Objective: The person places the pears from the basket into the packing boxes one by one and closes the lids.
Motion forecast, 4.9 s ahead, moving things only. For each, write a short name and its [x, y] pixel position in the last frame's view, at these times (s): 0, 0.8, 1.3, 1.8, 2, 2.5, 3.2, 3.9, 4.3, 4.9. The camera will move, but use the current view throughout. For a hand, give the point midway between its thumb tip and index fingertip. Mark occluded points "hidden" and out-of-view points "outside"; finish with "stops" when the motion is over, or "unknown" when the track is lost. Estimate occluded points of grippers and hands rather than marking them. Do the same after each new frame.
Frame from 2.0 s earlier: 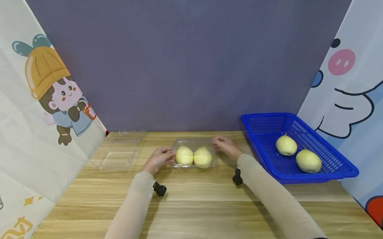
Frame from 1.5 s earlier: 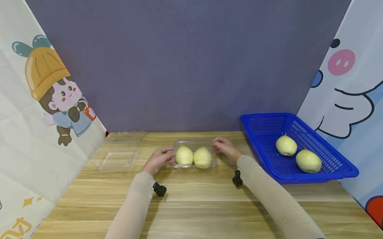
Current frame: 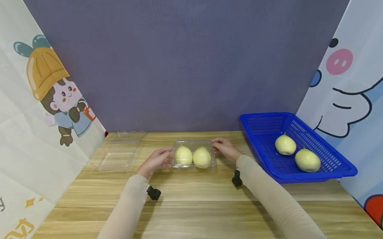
right hand: [213, 144] [213, 144] [213, 144] [213, 144] [214, 144] [215, 149] [217, 159] [214, 167] stops

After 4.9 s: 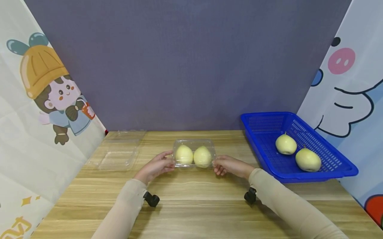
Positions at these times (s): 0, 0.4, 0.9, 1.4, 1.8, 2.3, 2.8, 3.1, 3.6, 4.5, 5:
left hand: [174, 158] [175, 158] [174, 158] [174, 159] [174, 158] [174, 159] [174, 159] [174, 158] [174, 155] [182, 151] [184, 153]

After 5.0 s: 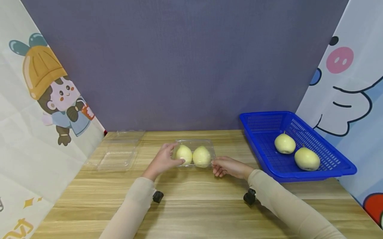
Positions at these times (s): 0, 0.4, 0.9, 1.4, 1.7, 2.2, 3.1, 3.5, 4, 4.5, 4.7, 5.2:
clear plastic clamshell box with two pears: [193, 153] [193, 153] [193, 153] [194, 153] [194, 153] [194, 153] [193, 153] [194, 153] [196, 152] [200, 151] [201, 151] [206, 151]
right hand: [213, 167] [214, 166] [215, 161] [216, 153] [211, 153] [205, 155] [203, 158] [204, 158] unknown

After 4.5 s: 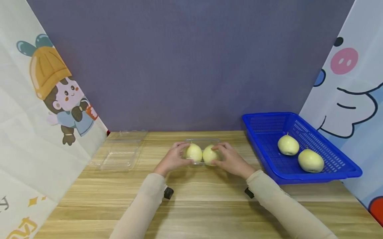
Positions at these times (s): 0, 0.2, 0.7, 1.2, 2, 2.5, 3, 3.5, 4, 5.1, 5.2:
clear plastic clamshell box with two pears: [202, 152] [204, 152] [208, 152] [211, 151] [214, 149] [215, 147] [217, 145] [217, 142] [218, 140] [219, 137] [219, 136]
right hand: [213, 157] [215, 157] [220, 156] [223, 155] [225, 153] [225, 150] [226, 147] [225, 145] [225, 143] [226, 138] [226, 138]

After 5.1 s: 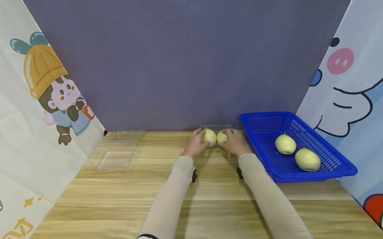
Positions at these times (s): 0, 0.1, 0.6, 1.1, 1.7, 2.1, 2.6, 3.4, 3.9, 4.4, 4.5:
right hand: [224, 138] [224, 137] [224, 137] [224, 137] [227, 136] [226, 137] [224, 137] [215, 142] [208, 145] [201, 147] [200, 148]

